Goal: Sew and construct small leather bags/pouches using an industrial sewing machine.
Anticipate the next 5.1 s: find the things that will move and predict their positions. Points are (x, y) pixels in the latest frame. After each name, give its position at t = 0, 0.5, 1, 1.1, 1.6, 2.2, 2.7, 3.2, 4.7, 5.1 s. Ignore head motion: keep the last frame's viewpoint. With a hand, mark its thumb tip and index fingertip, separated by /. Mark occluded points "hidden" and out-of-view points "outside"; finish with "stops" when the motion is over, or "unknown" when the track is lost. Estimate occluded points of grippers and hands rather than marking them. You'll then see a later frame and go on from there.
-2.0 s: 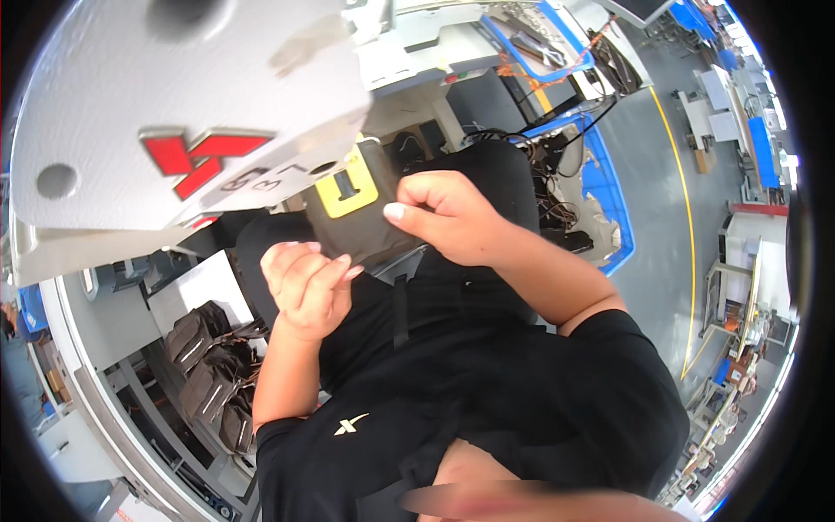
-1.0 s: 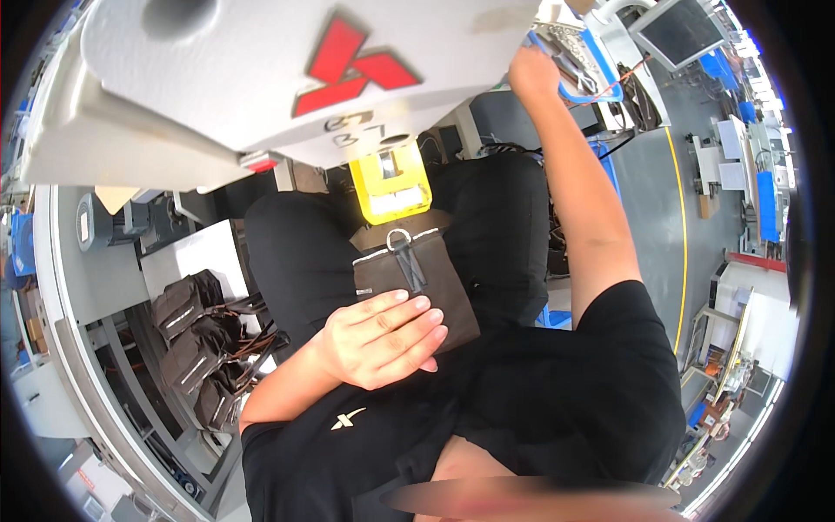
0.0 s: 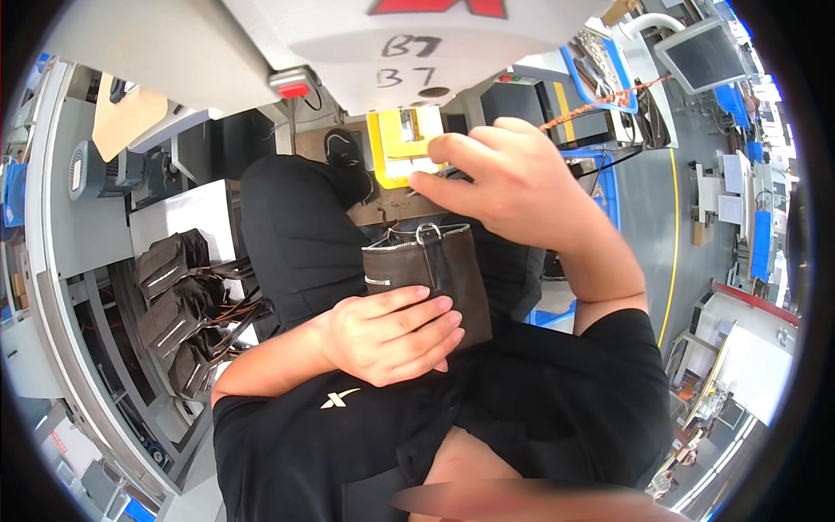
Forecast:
brown zip pouch with plaid lining and ring tab: (428, 284) (438, 299) (418, 260) (413, 263) (415, 268) (415, 268) (414, 266) (412, 269) (423, 260) (397, 252)
thread snips on orange cord: (441, 175) (481, 272) (465, 374) (462, 383) (462, 391) (457, 395) (459, 394) (465, 394) (474, 374) (522, 86)
left hand: (444, 353)/(452, 332) (429, 384)/(432, 307) (388, 316)/(406, 312) (384, 317)/(393, 319) (378, 330)/(388, 331) (393, 335)/(397, 338) (389, 329)/(391, 331) (392, 331)/(397, 335) (396, 317)/(419, 302) (382, 248)/(363, 250)
right hand: (458, 188)/(431, 181) (460, 288)/(458, 264) (474, 316)/(465, 322) (472, 321)/(465, 328) (467, 327)/(465, 336) (463, 332)/(467, 340) (465, 333)/(465, 339) (471, 331)/(468, 342) (469, 310)/(471, 320) (507, 97)/(524, 76)

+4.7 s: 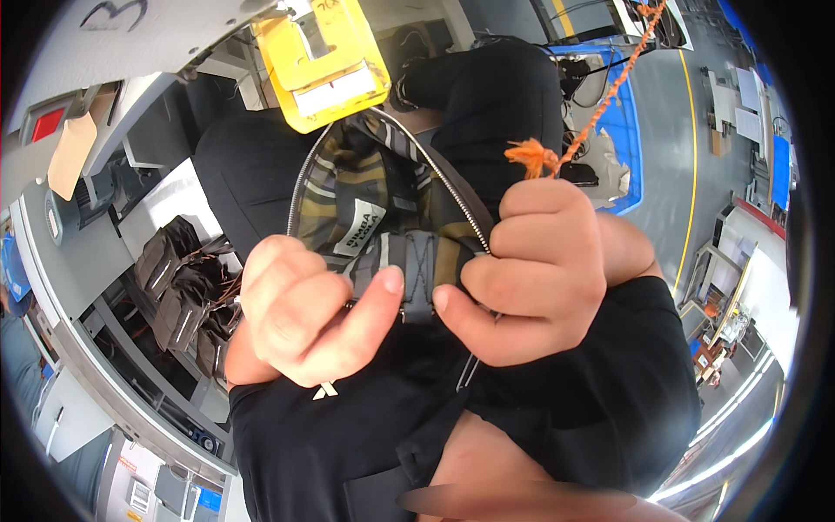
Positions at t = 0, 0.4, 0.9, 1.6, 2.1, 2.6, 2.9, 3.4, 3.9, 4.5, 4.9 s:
brown zip pouch with plaid lining and ring tab: (389, 215) (352, 206) (372, 245) (400, 257) (414, 298) (418, 304) (422, 302) (411, 284) (302, 223) (309, 255) (326, 298)
thread snips on orange cord: (471, 365) outside outside hidden hidden hidden hidden hidden hidden hidden hidden
left hand: (372, 288)/(386, 280) (336, 206)/(309, 217) (279, 198)/(315, 220) (265, 232)/(338, 230) (285, 238)/(352, 258) (298, 236)/(358, 267) (325, 258)/(358, 287) (348, 272)/(354, 276) (244, 287)/(211, 276) (248, 282)/(242, 238) (218, 317)/(213, 248)
right hand: (462, 274)/(462, 295) outside outside (458, 291)/(429, 215) (421, 239)/(363, 201) (410, 243)/(390, 214) (407, 250)/(392, 219) (411, 264)/(400, 231) (412, 200)/(405, 193) (374, 330)/(365, 322) (397, 385)/(357, 396)

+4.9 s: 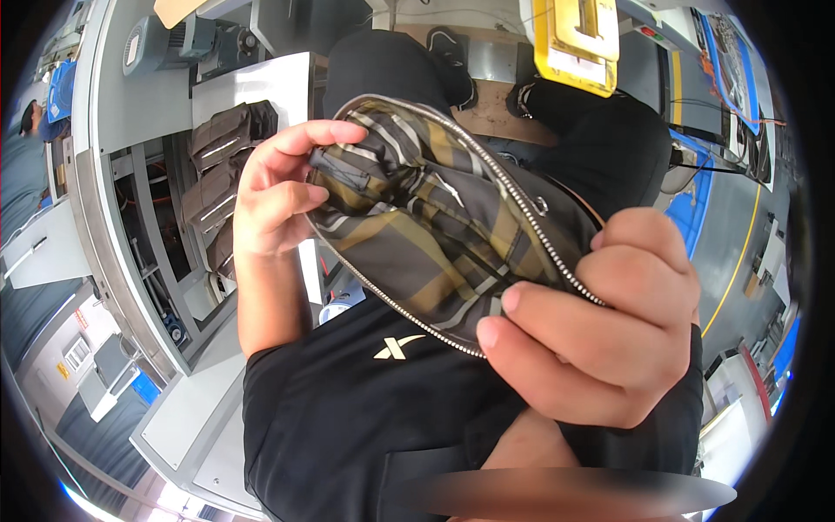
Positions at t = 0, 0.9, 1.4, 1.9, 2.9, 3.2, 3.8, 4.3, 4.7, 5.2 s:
brown zip pouch with plaid lining and ring tab: (450, 228) (371, 144) (359, 144) (170, 245) (236, 187) stops
short dark leather strip: hidden hidden hidden hidden hidden hidden hidden (604, 130) (563, 185) (573, 160)
left hand: (313, 194)/(354, 124) (329, 145)/(298, 102) (300, 151)/(328, 128) (210, 213)/(213, 205) (236, 218)/(249, 224) (211, 226)/(208, 235) (335, 69)/(334, 63) (580, 121)/(587, 84) (535, 117)/(545, 112) (561, 175)/(579, 112)
right hand: (525, 332)/(506, 325) (391, 142)/(388, 87) (437, 191)/(405, 151) (416, 194)/(388, 160) (560, 102)/(563, 99) (734, 75)/(733, 77) unknown

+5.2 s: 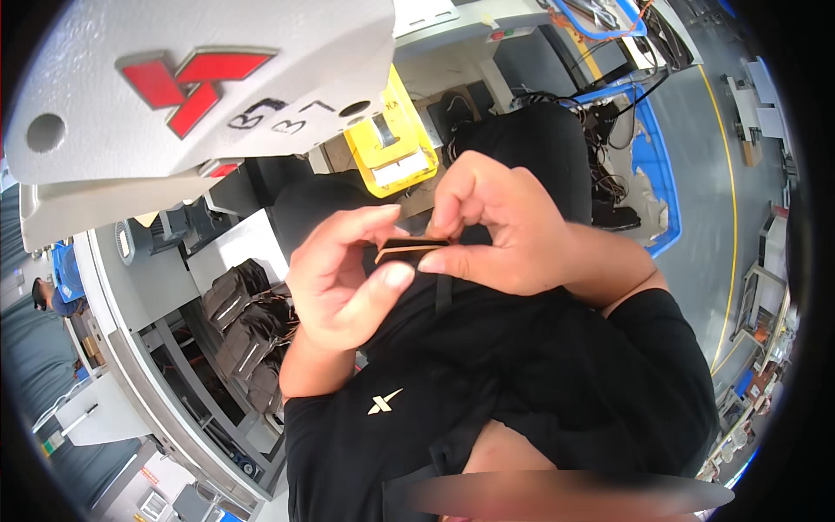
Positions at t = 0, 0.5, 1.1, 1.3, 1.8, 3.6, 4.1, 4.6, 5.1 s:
short dark leather strip: (412, 247) (402, 248) (403, 264) (401, 265) (430, 267) (387, 127) (368, 110) (351, 95) (352, 100)
left hand: (405, 264)/(393, 215) (392, 259)/(377, 236) (395, 275)/(382, 250) (390, 277)/(380, 248) (427, 285)/(409, 245) (389, 184)/(396, 139) (389, 172)/(376, 122) (383, 174)/(368, 124) (384, 176)/(374, 129)
right hand: (431, 268)/(442, 220) (418, 275)/(439, 247) (420, 291)/(443, 260) (421, 293)/(441, 264) (440, 274)/(433, 262) (374, 100)/(378, 86) (365, 113)/(362, 103) outside outside

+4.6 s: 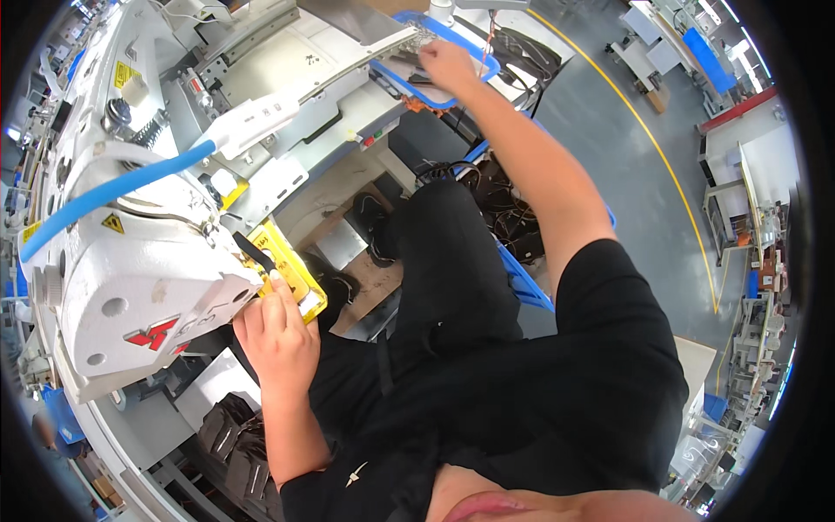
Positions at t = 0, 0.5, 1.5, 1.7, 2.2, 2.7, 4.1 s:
metal D-ring: hidden hidden hidden hidden (231, 242) (265, 263) (265, 263)
left hand: (303, 308)/(275, 275) (302, 311)/(279, 279) (290, 304)/(268, 278) (291, 305)/(268, 279) (288, 306)/(268, 274) (290, 304)/(270, 273) (293, 326)/(263, 307)
right hand: (420, 53)/(421, 55) (429, 44)/(429, 42) (428, 43)/(416, 47) (274, 186)/(261, 179) (231, 247)/(228, 239) (247, 236)/(234, 227) (466, 184)/(475, 187)

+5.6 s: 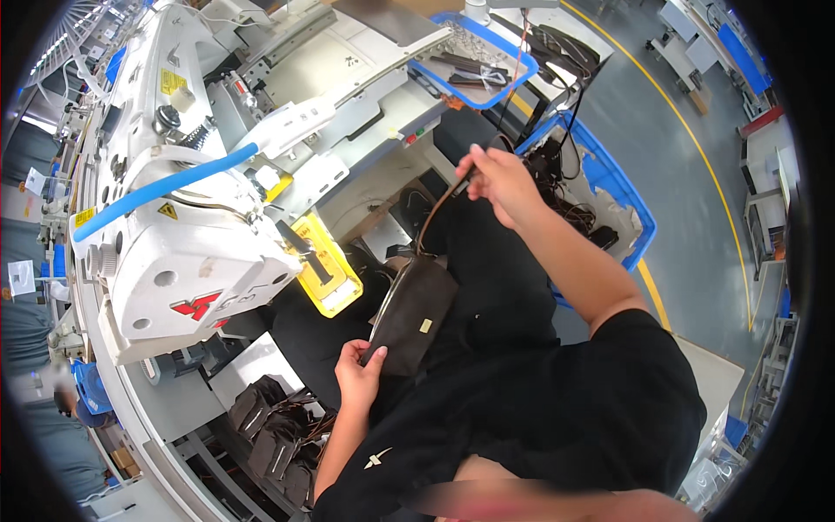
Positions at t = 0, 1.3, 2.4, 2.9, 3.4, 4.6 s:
brown zip pouch without ring tab: (411, 315) (368, 319) (387, 336) (395, 321) (393, 314) (459, 337)
left hand: (383, 348)/(371, 347) (354, 338)/(353, 328) (343, 349)/(385, 304) (377, 350)/(393, 292) (354, 332)/(394, 285) (459, 351)/(452, 344)
right hand: (476, 147)/(469, 168) (395, 328)/(377, 290) (423, 327)/(398, 282) (421, 318)/(419, 277) (421, 301)/(443, 295) (418, 336)/(418, 315)

